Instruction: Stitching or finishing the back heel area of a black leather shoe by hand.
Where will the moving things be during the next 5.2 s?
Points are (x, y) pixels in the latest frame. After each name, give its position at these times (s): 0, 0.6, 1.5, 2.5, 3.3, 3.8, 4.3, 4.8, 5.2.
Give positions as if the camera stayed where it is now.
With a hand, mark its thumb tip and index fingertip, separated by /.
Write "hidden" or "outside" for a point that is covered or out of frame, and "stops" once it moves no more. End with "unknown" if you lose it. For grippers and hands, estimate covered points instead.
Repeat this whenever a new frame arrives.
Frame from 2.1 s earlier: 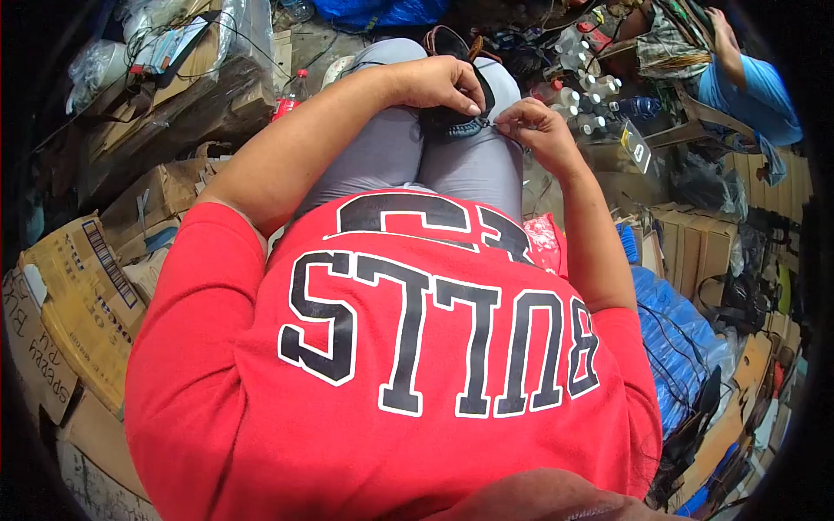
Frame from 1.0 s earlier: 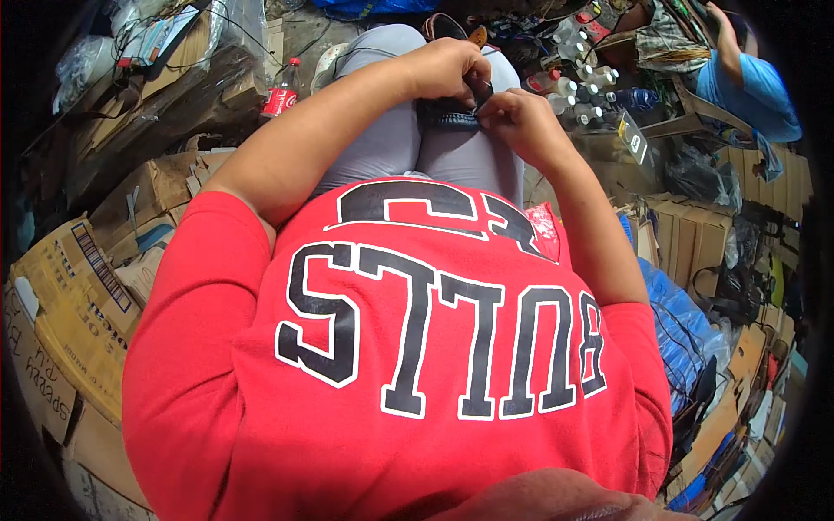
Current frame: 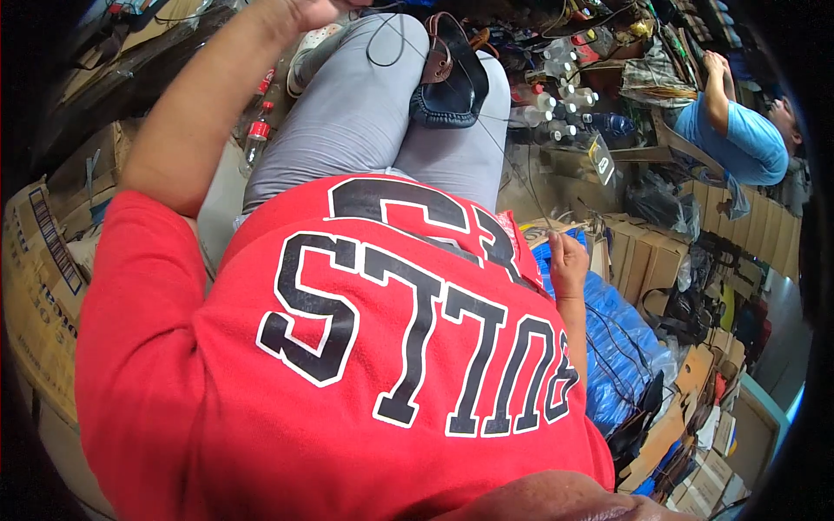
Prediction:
black leather shoe: (451, 76) (451, 76) (442, 48) (509, 88) (487, 79) stops
black stitching thread: (502, 154) (486, 122) (402, 85) hidden (503, 153) stops
left hand: outside outside outside (487, 151)/(488, 132) (487, 124)/(488, 111) (491, 118)/(496, 118) (490, 118)/(499, 123) stops
right hand: (551, 231)/(556, 250) (563, 125)/(567, 94) (440, 104)/(452, 113) (501, 144)/(502, 152) (532, 172)/(533, 186) (512, 150)/(509, 136) (509, 147)/(505, 137) (509, 154)/(501, 140) (511, 156)/(503, 141)

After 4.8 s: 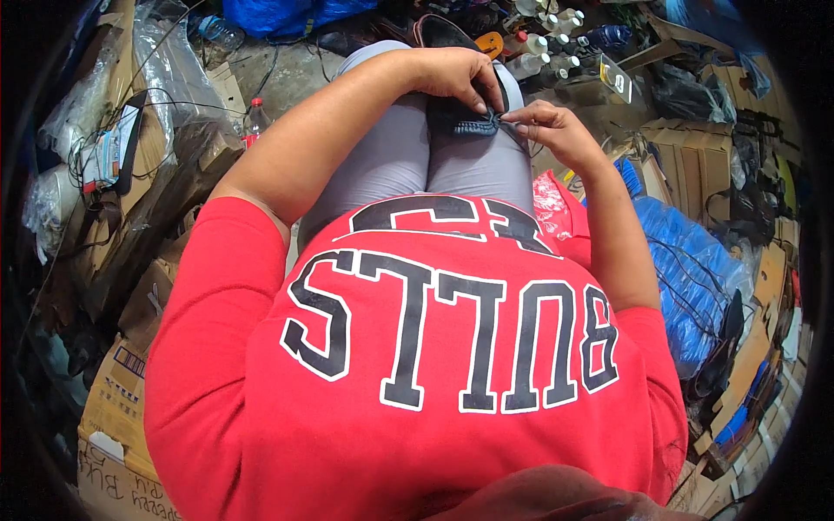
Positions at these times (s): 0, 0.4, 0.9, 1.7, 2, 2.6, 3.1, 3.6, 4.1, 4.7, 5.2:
black stitching thread: (512, 137) (509, 137) (509, 137) (506, 134) (465, 106) (502, 137) (502, 138) (502, 138) (502, 147) (506, 145) (507, 142)
sewing needle: (499, 119) (498, 119) (498, 119) (491, 115) (438, 69) (465, 112) (463, 112) (472, 117) (468, 118) hidden hidden
left hand: (485, 114)/(497, 112) (485, 111)/(493, 110) (481, 109)/(492, 108) (474, 113)/(491, 107) (435, 72)/(462, 63) (448, 110)/(463, 107) (445, 108)/(458, 107) (455, 117)/(470, 112) (461, 125)/(453, 112) (460, 115)/(463, 106) (453, 118)/(453, 111)
right hand: (518, 132)/(504, 121) (521, 135)/(506, 122) (519, 134)/(505, 121) (506, 130)/(493, 120) (504, 132)/(496, 117) (516, 129)/(496, 116) (517, 131)/(493, 117) (505, 138)/(489, 121) (490, 129)/(485, 115) (494, 124)/(497, 122) (531, 131)/(531, 132)

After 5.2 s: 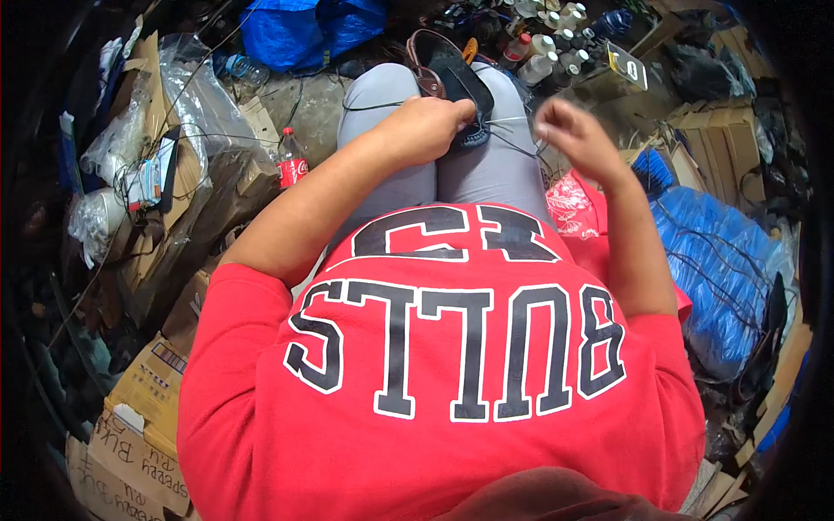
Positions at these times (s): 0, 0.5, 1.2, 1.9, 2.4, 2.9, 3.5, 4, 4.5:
black stitching thread: (513, 143) (506, 144) (500, 136) (500, 120) (508, 127) (510, 138) (500, 140) (509, 136) (501, 135)
sewing needle: hidden hidden hidden hidden (496, 110) (489, 124) (487, 127) hidden hidden
left hand: (459, 127)/(459, 120) (453, 130)/(457, 127) (317, 48)/(338, 55) (113, 144)/(106, 134) (474, 119)/(478, 105) (475, 124)/(482, 116) (464, 134)/(482, 125) (448, 131)/(447, 102) (434, 139)/(431, 129)
right hand: (535, 128)/(537, 130) (508, 122)/(502, 120) (576, 47)/(563, 44) (662, 209)/(658, 200) (510, 116)/(503, 107) (507, 133)/(498, 124) (509, 128)/(496, 126) (516, 132)/(506, 121) (508, 129)/(506, 125)

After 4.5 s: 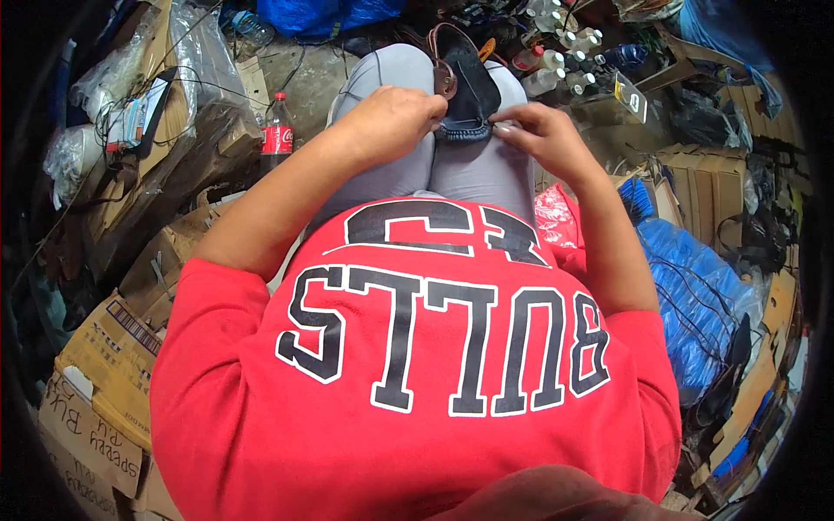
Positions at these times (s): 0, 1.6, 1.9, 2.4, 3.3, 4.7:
black leather shoe: (465, 85) (460, 83) (453, 83) (453, 84) (386, 72) (415, 52)
black stitching thread: (502, 134) (511, 124) (507, 120) (507, 126) (444, 102) hidden
left hand: (435, 126)/(433, 115) (464, 95)/(453, 88) (463, 98)/(452, 93) (470, 154)/(471, 128) (419, 142)/(413, 117) (404, 115)/(415, 98)
right hand: (508, 130)/(507, 125) (729, 108)/(722, 76) (697, 75)/(685, 42) (633, 35)/(609, 0) outside (433, 80)/(460, 88)

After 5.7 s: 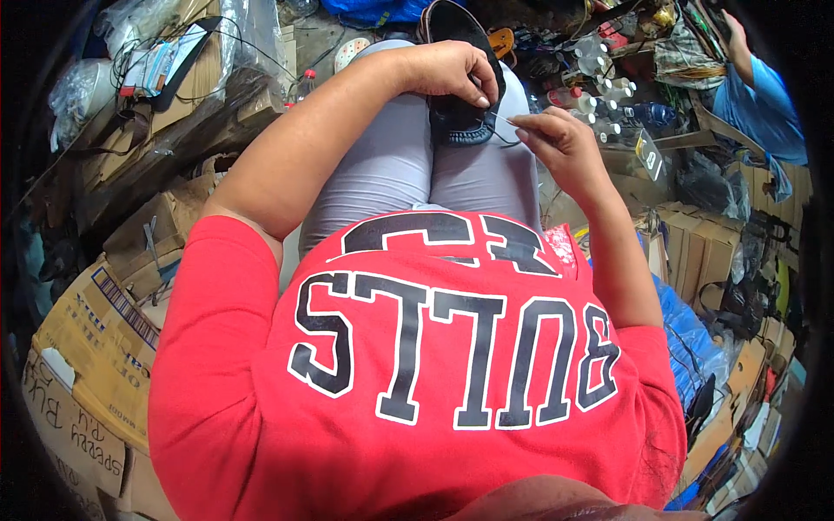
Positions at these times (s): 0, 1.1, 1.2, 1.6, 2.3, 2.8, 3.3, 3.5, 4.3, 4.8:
black stitching thread: (503, 138) (507, 137) (505, 138) (505, 133) (471, 73) (478, 86) (505, 137) (507, 137) (502, 136) (500, 132)
sewing needle: (502, 119) (500, 117) (497, 114) (497, 116) hidden hidden (472, 114) stops
left hand: (481, 108)/(488, 103) (479, 107)/(495, 106) (479, 110)/(495, 107) (474, 111)/(492, 105) (408, 43)/(432, 36) (426, 122)/(441, 115) (444, 111)/(463, 108) (443, 110)/(462, 108) (447, 121)/(459, 116) (448, 110)/(463, 108)
right hand: (523, 134)/(517, 123) (514, 127)/(506, 112) (518, 128)/(507, 115) (514, 125)/(502, 113) (513, 132)/(501, 119) (507, 147)/(492, 124) (534, 130)/(499, 116) (531, 129)/(497, 118) (520, 135)/(492, 119) (517, 132)/(491, 115)

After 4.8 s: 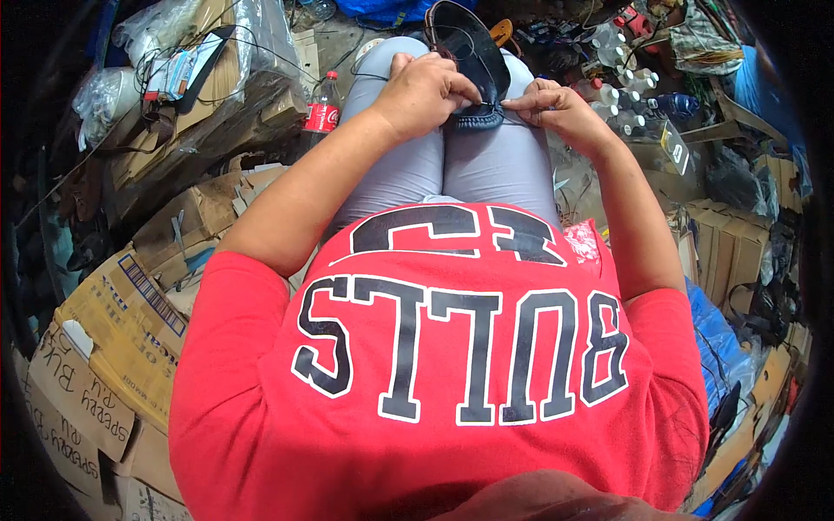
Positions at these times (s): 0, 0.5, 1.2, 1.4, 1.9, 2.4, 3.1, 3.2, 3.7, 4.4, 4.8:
black stitching thread: (515, 122) (515, 123) (519, 123) (518, 121) (507, 117) (522, 124) (534, 131) (537, 129) (523, 122) (511, 116) (515, 109)
left hand: (461, 102)/(475, 99) (454, 98)/(465, 94) (460, 103)/(472, 101) (469, 101)/(477, 100) (466, 110)/(466, 98) (483, 103)/(479, 92) (474, 102)/(480, 100) (474, 104)/(481, 102) (429, 104)/(441, 103) (400, 136)/(402, 133) (44, 186)/(43, 197)
right hand: (533, 122)/(505, 106) (533, 122)/(506, 108) (539, 119)/(506, 104) (538, 119)/(502, 103) (509, 113)/(499, 97) (501, 105)/(505, 102) (558, 81)/(561, 75) (561, 71)/(563, 63) (533, 106)/(531, 104) (553, 127)/(550, 125) (684, 220)/(687, 217)

